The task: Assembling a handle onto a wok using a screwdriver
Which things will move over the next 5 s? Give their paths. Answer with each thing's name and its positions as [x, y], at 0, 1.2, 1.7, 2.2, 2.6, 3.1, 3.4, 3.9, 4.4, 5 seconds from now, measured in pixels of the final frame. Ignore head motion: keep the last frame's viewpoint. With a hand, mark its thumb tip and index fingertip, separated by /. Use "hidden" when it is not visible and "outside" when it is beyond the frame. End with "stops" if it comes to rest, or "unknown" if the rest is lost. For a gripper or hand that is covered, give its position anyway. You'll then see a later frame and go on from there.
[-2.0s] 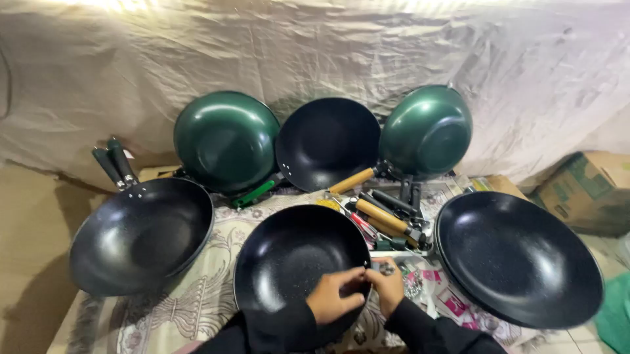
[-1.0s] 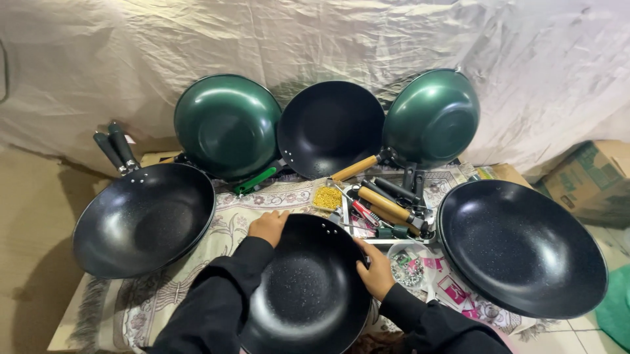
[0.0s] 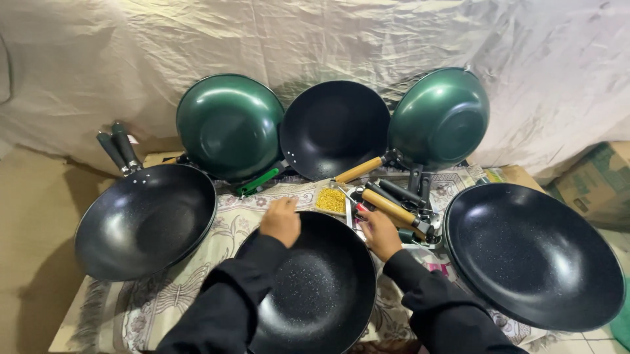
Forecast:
red-handled screwdriver: [361, 208] [323, 226] [296, 256] stops
left hand: [294, 215]/[295, 202] [327, 244]/[317, 225] [310, 267]/[299, 258] [303, 266]/[302, 267] [300, 264]/[304, 265] [294, 261]/[301, 255] [296, 260]/[303, 254] [297, 259]/[302, 255] [295, 260]/[304, 256] [301, 262]/[314, 266]
right hand: [362, 225]/[360, 214] [328, 243]/[327, 238] [310, 275]/[306, 274] [308, 276]/[303, 271] [305, 275]/[297, 269] [304, 272]/[295, 262] [306, 270]/[295, 263] [301, 271]/[292, 266] [305, 266]/[298, 260] [309, 268]/[300, 267]

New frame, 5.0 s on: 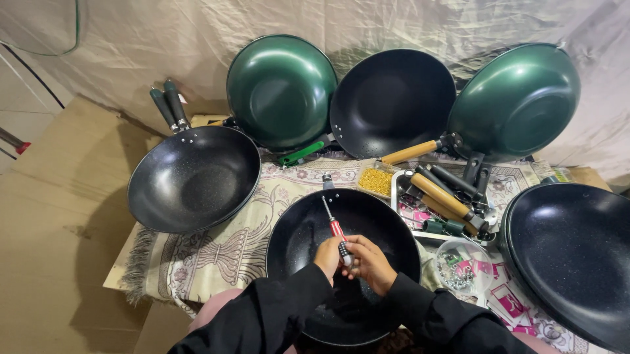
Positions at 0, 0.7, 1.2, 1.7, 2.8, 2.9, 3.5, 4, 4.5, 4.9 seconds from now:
left hand: [340, 238]/[354, 243] [338, 237]/[342, 234] [339, 235]/[349, 235] [342, 239]/[330, 231] [336, 235]/[344, 245] stops

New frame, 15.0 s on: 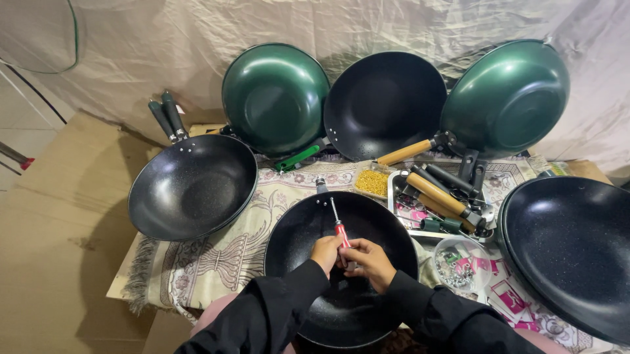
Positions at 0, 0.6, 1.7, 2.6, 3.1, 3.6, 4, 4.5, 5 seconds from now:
right hand: [346, 253]/[343, 247] [347, 248]/[342, 251] [350, 246]/[348, 252] [348, 247]/[346, 252] [351, 245]/[347, 249] stops

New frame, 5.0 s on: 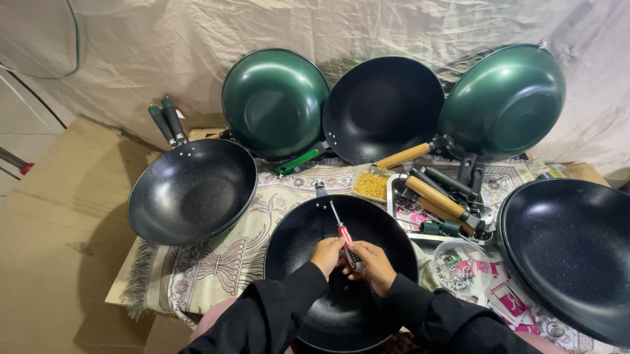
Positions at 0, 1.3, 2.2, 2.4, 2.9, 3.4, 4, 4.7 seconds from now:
black wok with bare metal handle bracket: [341, 273] [341, 273] [341, 273] [341, 273] [341, 273] [341, 273] [334, 261] [328, 251]
red-handled screwdriver: [344, 234] [344, 234] [344, 231] [355, 227] [404, 199] [411, 207] [412, 200] [415, 200]
left hand: [341, 239]/[349, 244] [343, 239]/[350, 249] [348, 237]/[345, 240] [357, 236]/[355, 233] [417, 210]/[397, 207] [418, 210]/[403, 215] [415, 236]/[416, 225] [393, 293]/[411, 265]
right hand: [353, 244]/[343, 249] [352, 244]/[340, 252] [353, 244]/[343, 249] [358, 256]/[354, 242] [405, 224]/[411, 206] [416, 223]/[426, 215] [415, 219]/[413, 216] [400, 266]/[398, 252]

